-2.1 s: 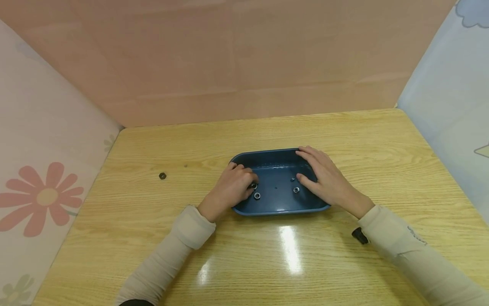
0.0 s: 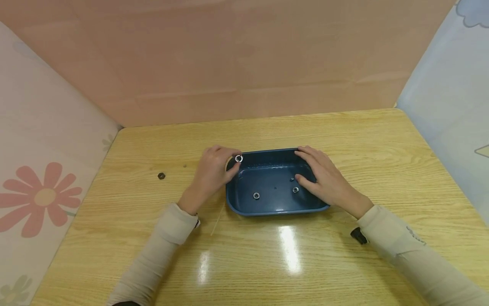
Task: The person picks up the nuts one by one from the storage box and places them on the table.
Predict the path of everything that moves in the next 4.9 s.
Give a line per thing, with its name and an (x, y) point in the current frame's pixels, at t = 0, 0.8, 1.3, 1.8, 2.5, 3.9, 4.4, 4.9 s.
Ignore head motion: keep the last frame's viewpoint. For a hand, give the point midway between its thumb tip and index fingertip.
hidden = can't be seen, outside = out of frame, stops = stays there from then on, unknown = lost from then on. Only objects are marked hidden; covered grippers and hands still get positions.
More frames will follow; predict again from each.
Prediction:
silver hex nut: (238, 158) (211, 142) (199, 140) (187, 139) (176, 142) (172, 152) stops
left hand: (243, 159) (214, 142) (201, 140) (188, 139) (177, 140) (175, 152) stops

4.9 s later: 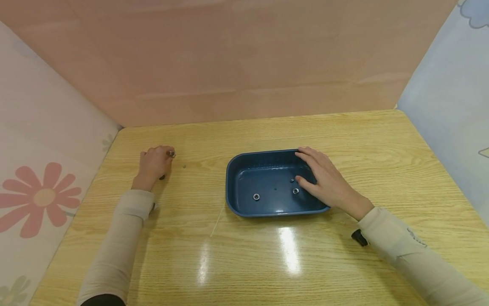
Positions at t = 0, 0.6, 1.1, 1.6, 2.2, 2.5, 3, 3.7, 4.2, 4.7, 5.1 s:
left hand: (174, 154) (179, 149) (189, 149) (200, 150) (212, 154) (220, 158) (231, 165) (248, 176) (254, 182) (260, 187) (263, 192)

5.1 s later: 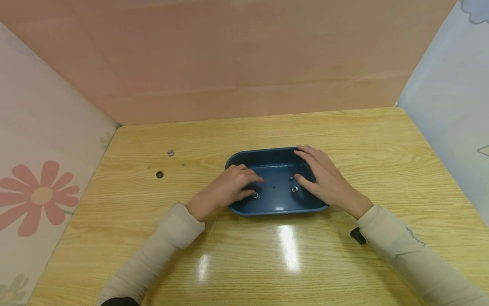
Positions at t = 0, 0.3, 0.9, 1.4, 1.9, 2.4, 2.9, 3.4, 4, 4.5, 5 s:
silver hex nut: (255, 195) (255, 195) (255, 195) (255, 194) (256, 188) (253, 181) (246, 168) (233, 153) (222, 147) (210, 145) (205, 146)
left hand: (262, 190) (263, 193) (261, 197) (261, 197) (262, 193) (259, 184) (252, 170) (238, 155) (226, 148) (214, 145) (208, 146)

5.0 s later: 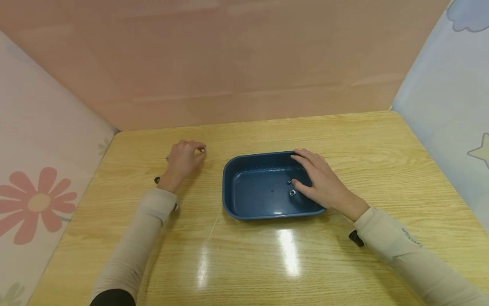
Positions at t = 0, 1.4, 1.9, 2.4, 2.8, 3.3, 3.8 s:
left hand: (207, 150) (205, 155) (204, 153) (210, 151) (216, 151) (225, 152) (235, 158)

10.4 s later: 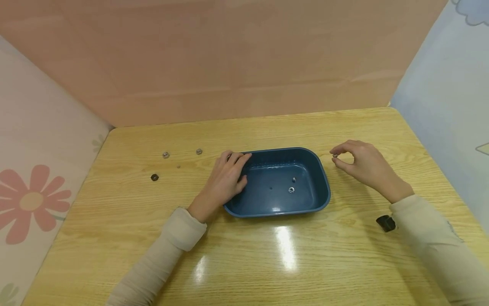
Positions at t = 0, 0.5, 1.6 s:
small silver hex nut: (335, 156) (347, 156) (354, 161)
right hand: (340, 157) (353, 159) (360, 162)

